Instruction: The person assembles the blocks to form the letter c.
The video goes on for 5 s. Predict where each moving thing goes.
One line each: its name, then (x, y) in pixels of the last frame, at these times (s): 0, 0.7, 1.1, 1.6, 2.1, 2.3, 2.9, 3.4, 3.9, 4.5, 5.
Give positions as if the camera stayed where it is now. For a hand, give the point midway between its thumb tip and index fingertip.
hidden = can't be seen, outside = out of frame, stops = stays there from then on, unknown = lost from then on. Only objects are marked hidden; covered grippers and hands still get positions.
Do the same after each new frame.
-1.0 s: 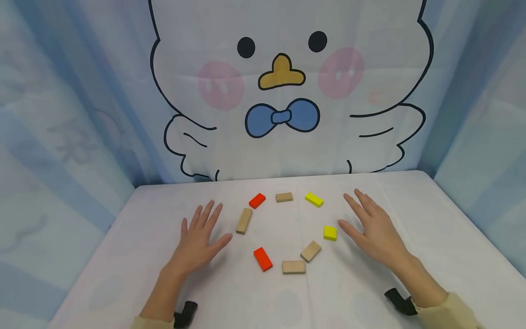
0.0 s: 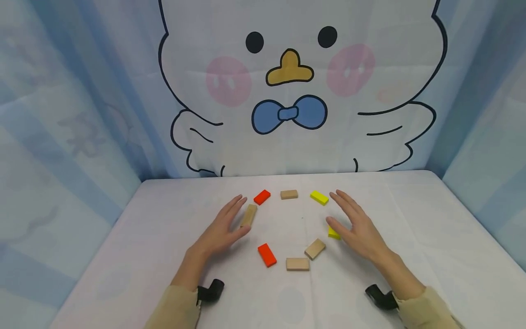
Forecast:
long plain wooden block: (249, 217) (249, 217) (249, 217) (249, 217) (251, 217) (252, 217) (256, 220) (259, 221) (262, 224) stops
left hand: (251, 212) (253, 211) (253, 212) (253, 213) (253, 215) (254, 216) (261, 218) (261, 218) (263, 221) stops
right hand: (329, 205) (310, 213) (293, 223) (276, 237) (271, 253) (269, 257) (270, 259) (271, 255) (270, 256) (272, 253) (272, 251)

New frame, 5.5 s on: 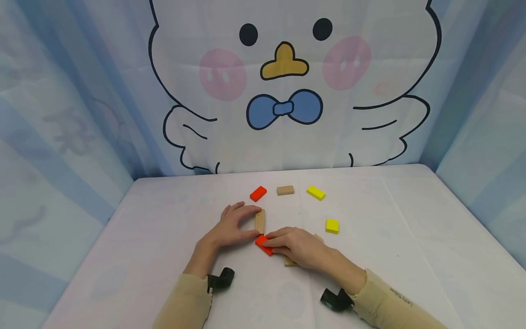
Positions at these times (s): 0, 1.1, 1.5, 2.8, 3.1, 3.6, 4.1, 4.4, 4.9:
plain wooden block: (293, 262) (293, 262) (293, 262) (287, 258) (286, 255) stops
right hand: (269, 248) (275, 243) (285, 248) (289, 256) (288, 255) (286, 253) (286, 250) (295, 241) (308, 242)

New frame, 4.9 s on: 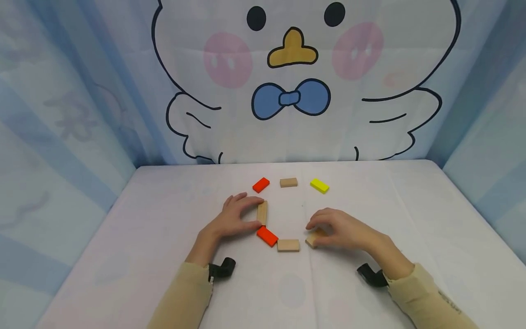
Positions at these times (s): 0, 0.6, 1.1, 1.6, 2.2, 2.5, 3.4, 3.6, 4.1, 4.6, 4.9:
right hand: (311, 236) (313, 241) (309, 241) (307, 241) (308, 237) (316, 224) (330, 220) stops

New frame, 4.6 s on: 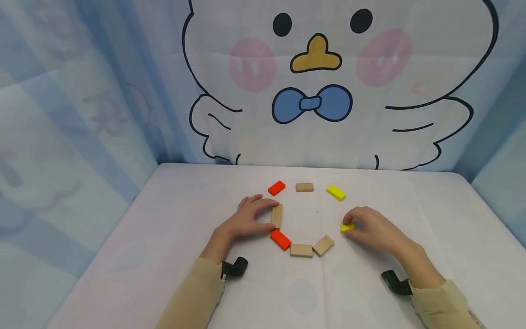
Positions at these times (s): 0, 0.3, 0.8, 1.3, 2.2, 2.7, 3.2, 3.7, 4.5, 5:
yellow square block: (348, 228) (346, 227) (345, 227) (339, 227) (334, 228) stops
right hand: (345, 229) (343, 229) (343, 229) (337, 229) (332, 231) (332, 231) (332, 232) (331, 232) (327, 208) (316, 187)

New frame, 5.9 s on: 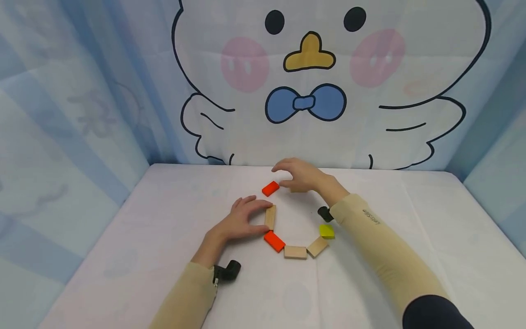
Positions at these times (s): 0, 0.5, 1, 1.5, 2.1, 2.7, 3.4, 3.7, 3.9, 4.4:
red rectangular block: (270, 188) (270, 188) (271, 190) (275, 194) (276, 198) stops
right hand: (277, 178) (272, 186) (274, 189) (278, 192) (278, 197) (278, 198) (291, 188) (296, 189) stops

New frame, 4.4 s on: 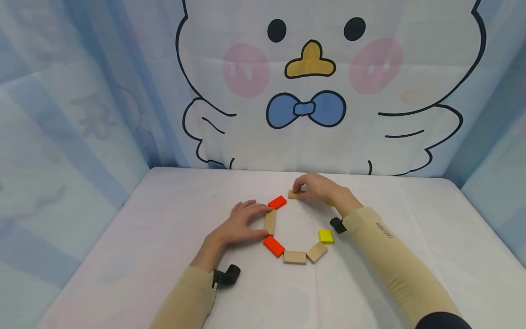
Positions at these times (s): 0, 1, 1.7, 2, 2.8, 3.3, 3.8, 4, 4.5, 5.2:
yellow rectangular block: (331, 201) (331, 201) (331, 201) (331, 201) (331, 201) (329, 199) (326, 199) (323, 199) (316, 200) (312, 201)
right hand: (296, 196) (292, 198) (294, 198) (302, 193) (323, 193) (328, 197) (325, 198) (322, 198) (316, 198) (312, 199)

